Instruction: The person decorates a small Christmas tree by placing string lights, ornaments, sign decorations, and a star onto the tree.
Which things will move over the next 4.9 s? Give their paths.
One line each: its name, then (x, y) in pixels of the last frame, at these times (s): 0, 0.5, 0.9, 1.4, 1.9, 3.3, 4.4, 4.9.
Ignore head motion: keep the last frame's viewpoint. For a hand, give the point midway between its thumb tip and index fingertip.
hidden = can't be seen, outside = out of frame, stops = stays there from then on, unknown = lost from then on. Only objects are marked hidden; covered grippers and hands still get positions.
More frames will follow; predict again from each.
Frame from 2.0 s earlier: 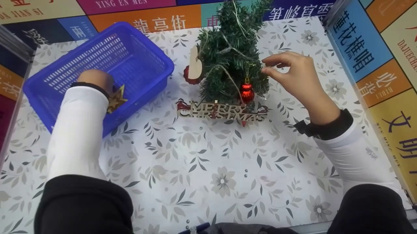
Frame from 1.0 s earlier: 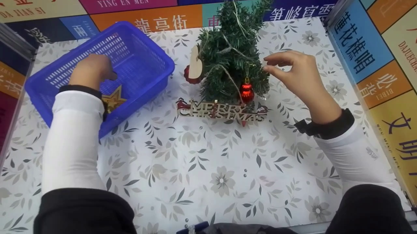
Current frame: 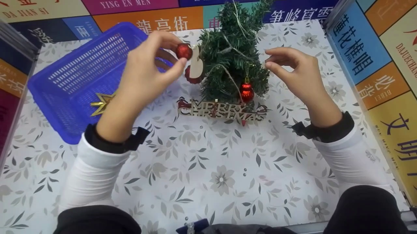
small red ball ornament: (184, 51) (226, 93) (236, 101) (237, 102) (236, 103) (239, 100) (271, 69) (281, 23)
left hand: (187, 49) (229, 91) (238, 99) (239, 99) (238, 100) (240, 97) (195, 78) (170, 75)
right hand: (269, 56) (255, 81) (251, 91) (251, 93) (252, 96) (259, 84) (284, 44) outside

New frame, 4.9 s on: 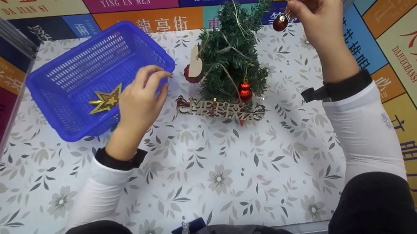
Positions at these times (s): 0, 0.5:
small red ball ornament: (280, 23) (269, 16)
left hand: (169, 74) (137, 68)

